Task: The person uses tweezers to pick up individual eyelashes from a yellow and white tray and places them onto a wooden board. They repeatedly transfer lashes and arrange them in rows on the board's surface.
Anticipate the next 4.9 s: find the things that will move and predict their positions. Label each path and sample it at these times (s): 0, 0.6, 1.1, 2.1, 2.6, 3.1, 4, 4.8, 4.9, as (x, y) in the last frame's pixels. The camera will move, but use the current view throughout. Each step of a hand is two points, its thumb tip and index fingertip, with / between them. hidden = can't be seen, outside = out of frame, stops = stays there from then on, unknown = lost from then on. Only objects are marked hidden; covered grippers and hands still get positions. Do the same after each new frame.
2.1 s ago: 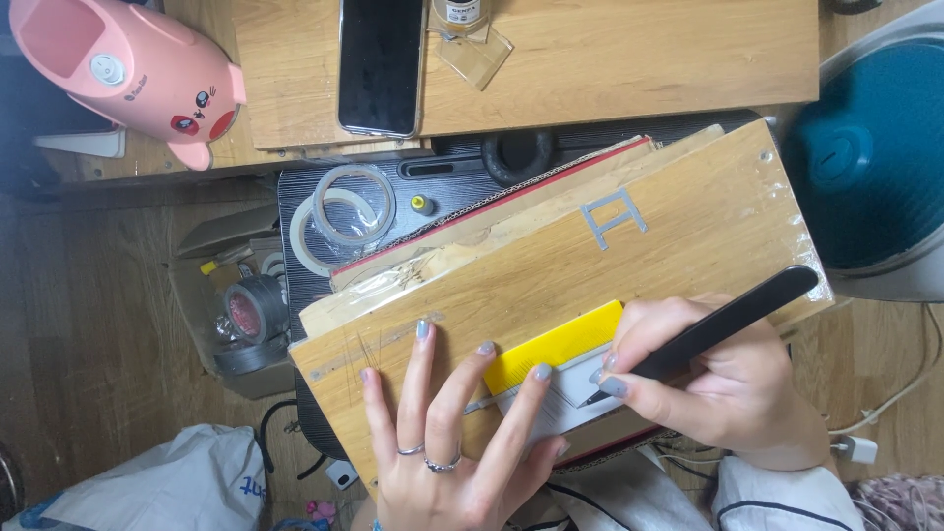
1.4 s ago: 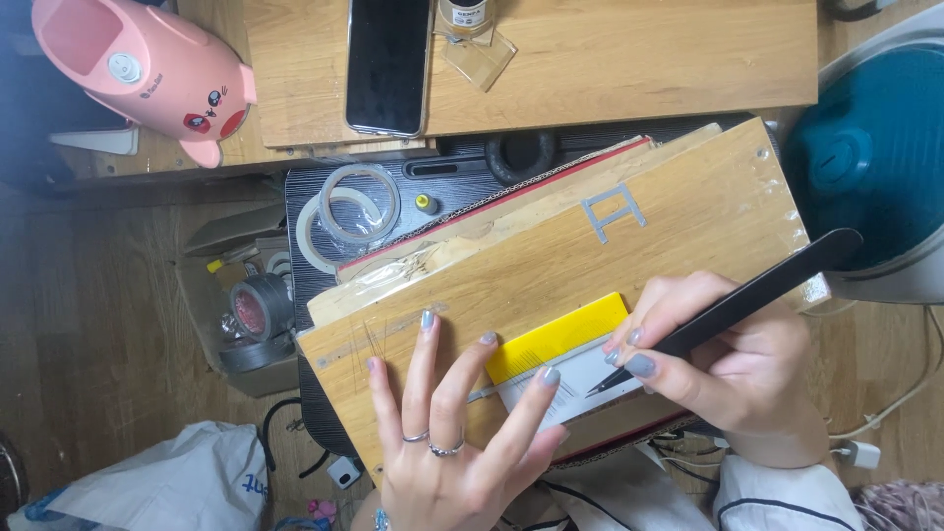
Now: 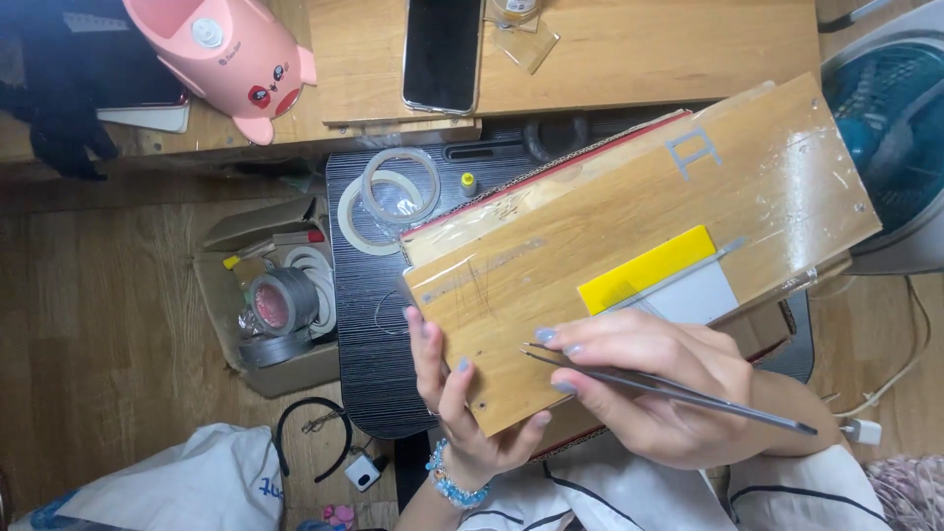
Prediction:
black tweezers: (671, 389) (605, 344) (552, 392) (827, 244) (926, 109) (891, 111) (930, 142) (919, 167) (883, 212)
left hand: (540, 418)/(473, 367) (529, 423)/(474, 375) (534, 419)/(472, 378) (543, 413)/(488, 373) (549, 403)/(488, 377) (565, 410)/(501, 380) (704, 333)/(644, 263) (700, 343)/(633, 278) (697, 339)/(627, 282)
right hand: (559, 377)/(571, 347) (514, 337)/(522, 305) (482, 352)/(494, 331) (729, 248)/(752, 236) (807, 134)/(824, 130) (787, 155)/(796, 145) (807, 148)/(821, 151) (790, 200)/(803, 193) (772, 246)/(779, 235)

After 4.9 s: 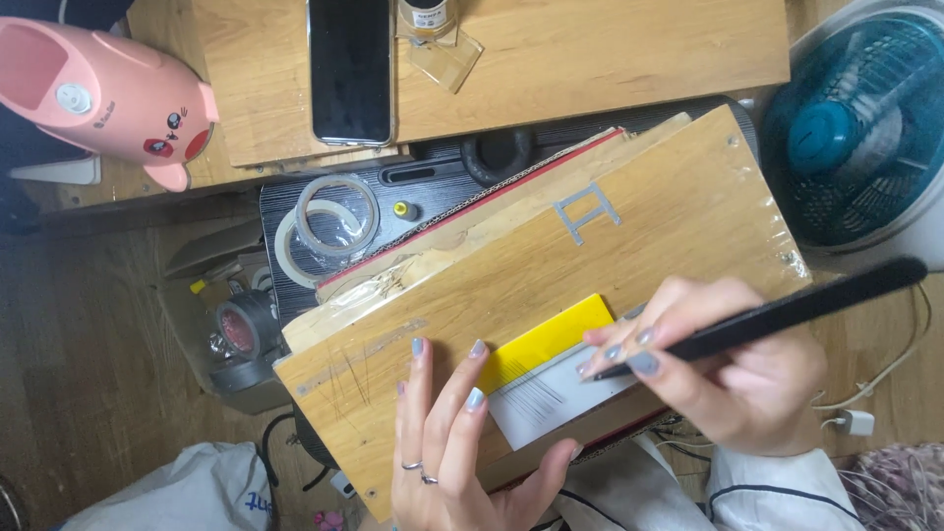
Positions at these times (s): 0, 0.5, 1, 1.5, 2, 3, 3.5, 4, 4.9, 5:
black tweezers: (760, 320) (725, 359) (721, 357) (721, 355) (717, 352) (705, 357) (711, 359) (714, 359) (714, 333) (712, 333)
left hand: (576, 442)/(476, 401) (563, 430)/(476, 404) (566, 429)/(483, 400) (566, 429)/(483, 399) (565, 428)/(482, 400) (556, 428)/(491, 399) (555, 419)/(518, 377) (556, 418)/(528, 373) (571, 443)/(521, 401) (572, 442)/(483, 404)
right hand: (644, 350)/(653, 336) (625, 392)/(627, 376) (622, 392)/(622, 374) (613, 389)/(620, 374) (610, 383)/(617, 370) (617, 384)/(615, 371) (612, 386)/(615, 371) (615, 387)/(617, 371) (624, 372)/(626, 355) (622, 371)/(624, 356)

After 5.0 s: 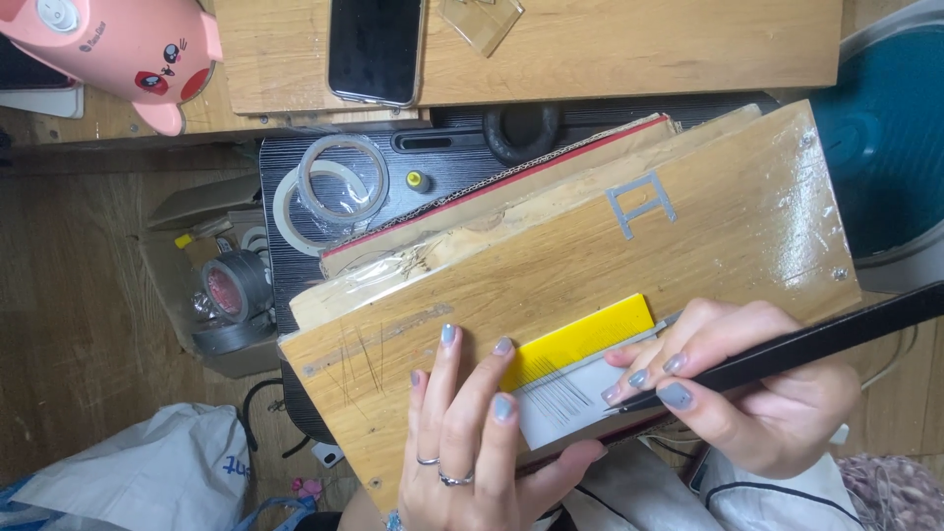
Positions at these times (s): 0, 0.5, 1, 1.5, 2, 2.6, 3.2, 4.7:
black tweezers: (782, 353) (835, 387) outside outside outside outside (874, 324) (806, 398)
left hand: (601, 450)/(521, 408) outside/(477, 527) outside/(282, 509) (402, 526)/(286, 444) (399, 522)/(281, 442) (400, 530)/(278, 447) (423, 515)/(294, 445) (593, 436)/(493, 399)
right hand: (671, 383)/(675, 367) (734, 387)/(754, 374) outside/(518, 508) (362, 493)/(360, 466) (348, 501)/(338, 480) (389, 487)/(382, 473) (746, 279)/(780, 286) (669, 409)/(682, 389)

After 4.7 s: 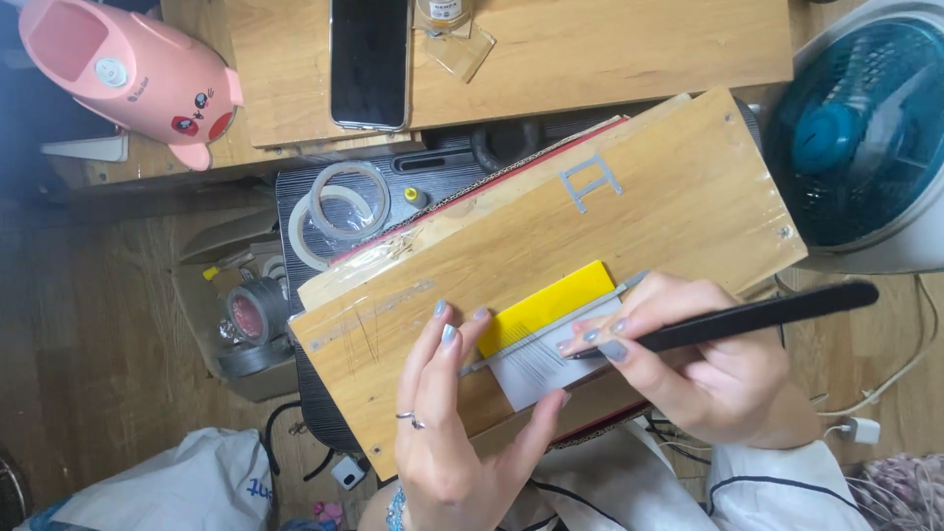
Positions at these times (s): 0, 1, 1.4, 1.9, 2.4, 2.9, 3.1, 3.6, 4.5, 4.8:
black tweezers: (723, 322) (719, 345) (720, 347) (719, 344) (721, 346) (723, 340) (727, 340) (728, 344) (682, 373) (564, 431)
left hand: (556, 383)/(454, 339) (551, 376)/(454, 323) (551, 378)/(455, 324) (551, 378)/(456, 325) (549, 376)/(459, 326) (553, 375)/(473, 333) (547, 373)/(505, 329) (546, 376)/(530, 326) (466, 526)/(450, 506) (396, 490)/(352, 498)
right hand: (615, 347)/(622, 327) (635, 367)/(630, 349) (632, 370)/(626, 355) (630, 367)/(630, 350) (631, 372)/(622, 355) (629, 367)/(622, 348) (626, 364)/(619, 354) (632, 370)/(624, 353) (610, 375)/(619, 361) (460, 427)/(461, 403)

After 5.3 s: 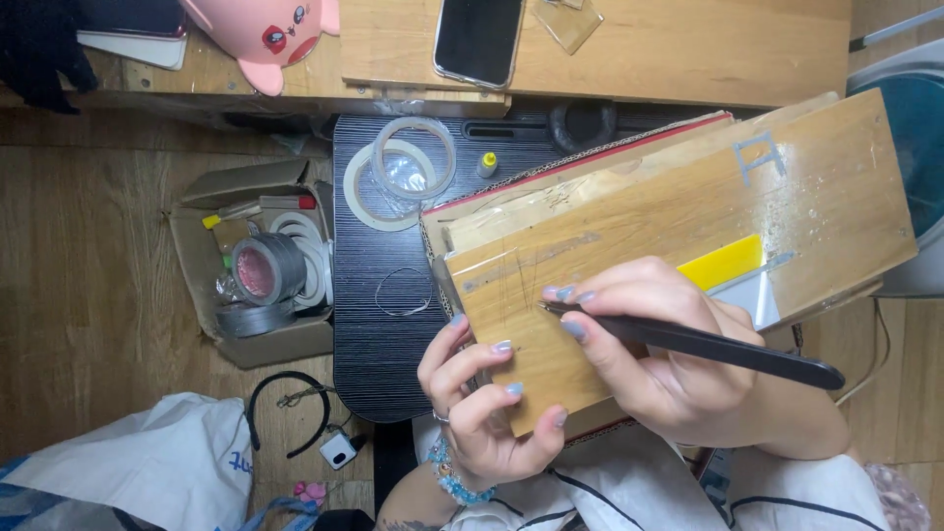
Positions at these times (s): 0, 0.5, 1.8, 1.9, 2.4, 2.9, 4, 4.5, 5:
black tweezers: (693, 342) (653, 371) (677, 354) (676, 355) (646, 402) (731, 350) (761, 465) (771, 442) (743, 459)
right hand: (577, 330)/(587, 301) (547, 327)/(568, 302) (560, 331)/(571, 311) (559, 331)/(571, 311) (548, 350)/(564, 328) (591, 338)/(600, 322) (643, 423)/(666, 407) (648, 411)/(666, 395) (639, 418)/(656, 403)

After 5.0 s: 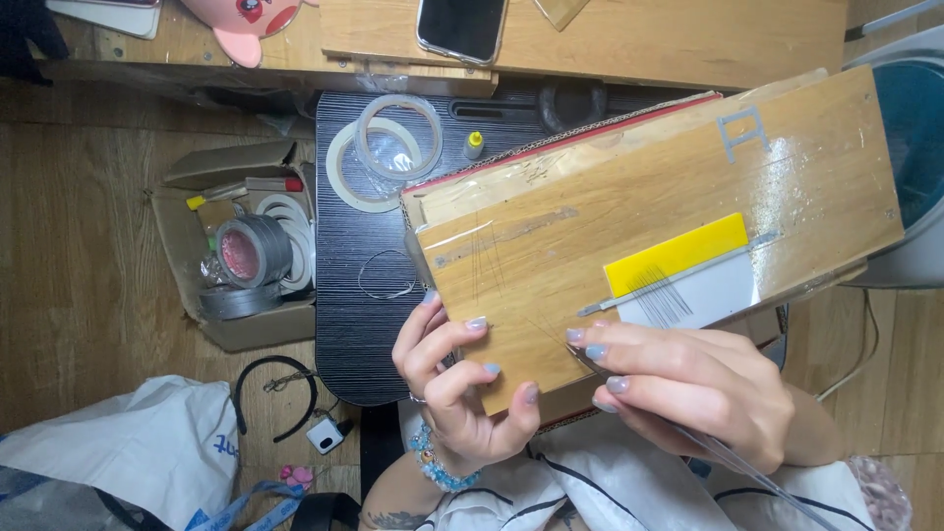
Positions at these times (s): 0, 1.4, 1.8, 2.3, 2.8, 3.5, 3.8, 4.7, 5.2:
black tweezers: (705, 441) (725, 432) (728, 433) (687, 452) (741, 428) outside outside outside outside
left hand: (527, 386)/(483, 375) (527, 387)/(485, 376) (526, 386)/(485, 375) (527, 387)/(486, 375) (527, 385)/(486, 375) (534, 384)/(492, 372) (534, 383)/(497, 375) (540, 381)/(502, 375) (537, 379)/(505, 381)
right hand: (606, 400)/(620, 384) (608, 390)/(619, 373) (609, 398)/(623, 377) (602, 407)/(616, 393) (620, 391)/(628, 379) (831, 202)/(855, 201) (874, 135)/(901, 127) (852, 161)/(871, 153) (935, 296)/outside

